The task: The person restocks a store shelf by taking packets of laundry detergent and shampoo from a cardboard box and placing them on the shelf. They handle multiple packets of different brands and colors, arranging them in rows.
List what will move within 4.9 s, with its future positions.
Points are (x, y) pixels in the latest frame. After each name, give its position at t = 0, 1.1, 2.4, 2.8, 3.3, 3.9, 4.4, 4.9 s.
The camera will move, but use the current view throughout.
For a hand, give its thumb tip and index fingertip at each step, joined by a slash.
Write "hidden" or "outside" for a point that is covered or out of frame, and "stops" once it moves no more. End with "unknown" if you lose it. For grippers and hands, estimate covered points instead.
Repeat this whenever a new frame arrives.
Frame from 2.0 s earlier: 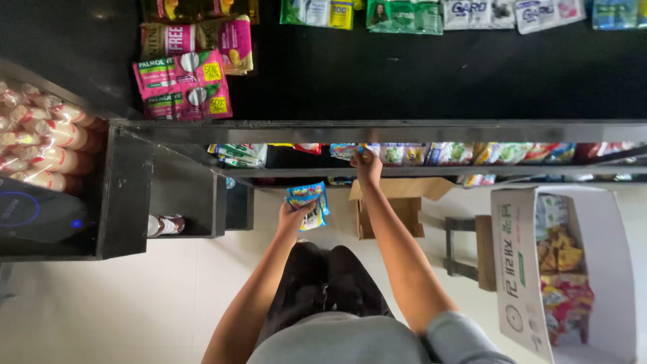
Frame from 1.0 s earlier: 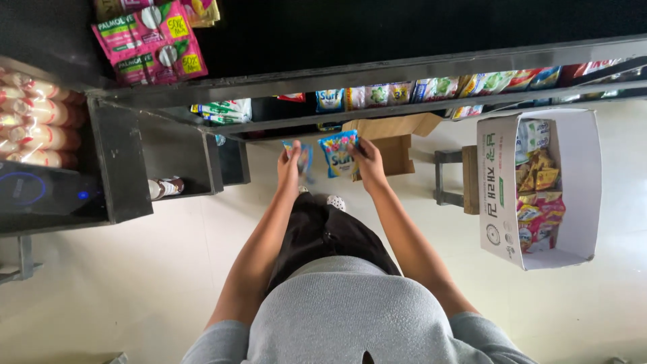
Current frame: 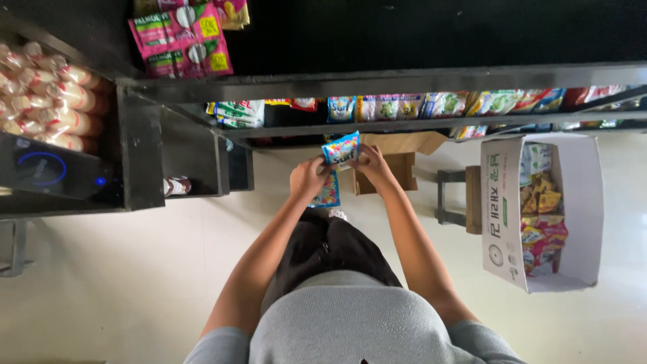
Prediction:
blue Surf detergent packet: (342, 152) (330, 137) (346, 127) (333, 138) stops
left hand: (334, 165)/(325, 165) (333, 142)/(325, 135) (340, 131)/(332, 112) (332, 137)/(330, 128) (337, 223)/(347, 200) (400, 300)/(424, 290) (455, 335)/(474, 328) (490, 330)/(490, 325)
right hand: (350, 157)/(354, 148) (341, 156)/(343, 149) (347, 128)/(357, 109) (339, 145)/(343, 137) (385, 227)/(387, 213) (436, 334)/(436, 325) outside outside

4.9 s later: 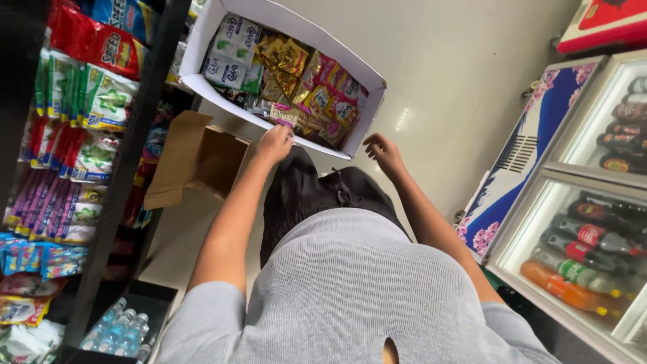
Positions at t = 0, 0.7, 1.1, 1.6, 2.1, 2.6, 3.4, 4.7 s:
pink Surf detergent packet: hidden hidden hidden hidden (311, 56) (307, 59) (320, 61) (286, 88)
left hand: (293, 139)/(290, 135) (311, 101)/(311, 104) (346, 96)/(346, 98) (339, 101)/(338, 102) (329, 101)/(329, 100) (328, 82)/(318, 80) (339, 70)/(325, 69) (302, 89)/(290, 96)
right hand: (372, 147)/(365, 145) (372, 31)/(370, 36) outside/(325, 0) (321, 29)/(319, 31) (299, 37)/(298, 39) (318, 49)/(321, 50) (327, 39)/(326, 48) (266, 76)/(263, 76)

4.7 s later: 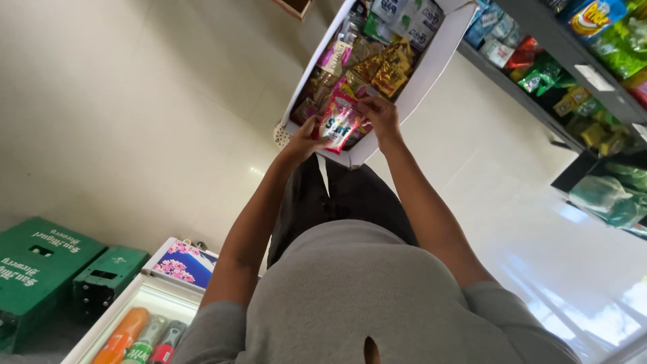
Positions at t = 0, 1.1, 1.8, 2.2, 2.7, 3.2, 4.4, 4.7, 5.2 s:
pink Surf detergent packet: (339, 123) (297, 140) hidden hidden hidden hidden hidden hidden hidden
pink Surf detergent packet: hidden (348, 129) (312, 140) (302, 142) (296, 142) (324, 134) hidden hidden hidden
pink Surf detergent packet: hidden hidden hidden hidden hidden (319, 163) (277, 159) (273, 156) (276, 134)
pink Surf detergent packet: hidden hidden hidden (347, 124) (347, 124) hidden (335, 135) (343, 139) (285, 161)
left hand: (332, 142)/(327, 122) (302, 147)/(296, 138) (298, 138)/(308, 134) (302, 149)/(298, 134) (298, 146)/(291, 137) (318, 145)/(314, 124) (278, 163)/(272, 157) (274, 160)/(268, 155) (276, 159)/(274, 150)
right hand: (358, 107)/(358, 102) (344, 138)/(353, 133) (317, 125)/(314, 112) (369, 120)/(368, 116) (330, 139)/(331, 136) (324, 171)/(320, 172) (340, 145)/(340, 132) (340, 151)/(339, 139) (294, 163)/(298, 156)

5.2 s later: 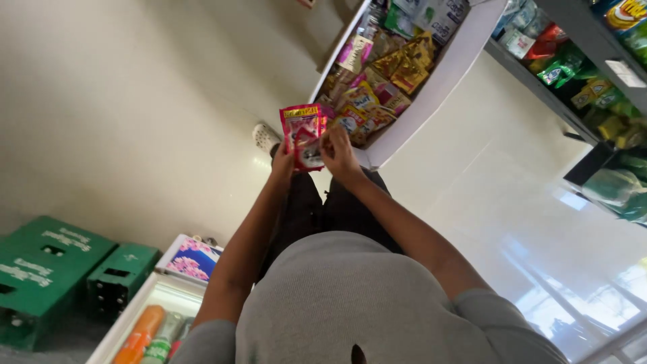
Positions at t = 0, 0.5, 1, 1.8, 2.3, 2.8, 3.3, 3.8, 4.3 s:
pink Surf detergent packet: (300, 121) (213, 126) (118, 28) outside outside outside hidden outside outside
pink Surf detergent packet: (309, 150) (244, 143) (139, 43) outside outside hidden hidden outside hidden
left hand: (300, 148)/(297, 139) (226, 141)/(226, 131) (142, 51)/(150, 43) outside outside outside outside outside outside
right hand: (321, 149)/(324, 141) (244, 125)/(250, 102) (107, 11)/outside outside outside unknown

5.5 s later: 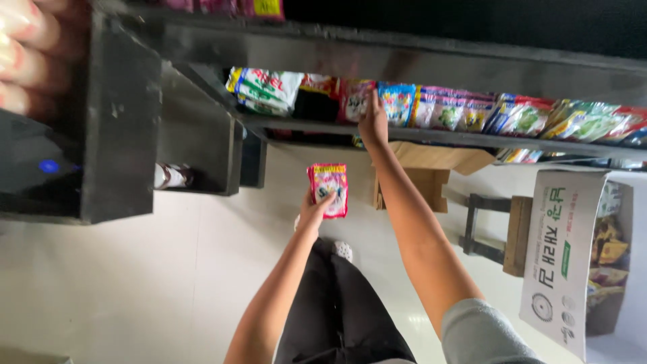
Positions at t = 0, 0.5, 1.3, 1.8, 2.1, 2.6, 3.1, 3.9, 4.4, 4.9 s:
pink Surf detergent packet: hidden hidden hidden (327, 158) (310, 173) (311, 181) (336, 128) (367, 122) (371, 123) (382, 162)
pink Surf detergent packet: (329, 190) (323, 170) (346, 164) (368, 151) (365, 117) (363, 120) (367, 113) hidden hidden hidden
pink Surf detergent packet: (356, 101) (362, 105) (364, 115) (364, 115) hidden hidden hidden hidden hidden hidden
left hand: (333, 194)/(326, 183) (330, 174)/(320, 165) (339, 180)/(327, 151) (336, 176)/(322, 155) (316, 182)/(305, 169) (316, 187)/(306, 175) (332, 140)/(324, 121) (354, 127)/(346, 119) (357, 129)/(345, 121) (363, 234)/(366, 221)
right hand: (365, 115)/(372, 89) (350, 116)/(357, 124) (351, 172)/(354, 162) (372, 159)/(376, 152) (378, 117)/(390, 107) (351, 128)/(355, 130) (357, 136)/(356, 131) (361, 133)/(358, 133) (367, 149)/(373, 132) outside

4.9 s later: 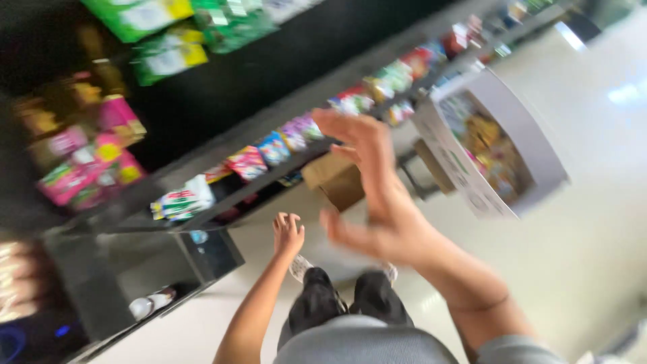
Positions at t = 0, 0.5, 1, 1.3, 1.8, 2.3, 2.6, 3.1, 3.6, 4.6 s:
left hand: (302, 229)/(297, 219) (381, 237)/(380, 228) (418, 259)/(419, 253) (412, 257)/(414, 252) (449, 261)/(453, 257) (489, 277)/(487, 273) (537, 275)/(530, 274) (524, 292)/(519, 294) (479, 294)/(472, 296) (492, 271)/(485, 271)
right hand: (326, 218)/(336, 122) outside outside outside outside (571, 300)/(569, 299) (602, 283)/(596, 280) (588, 252)/(584, 248) (534, 242)/(535, 234) (561, 250)/(559, 247)

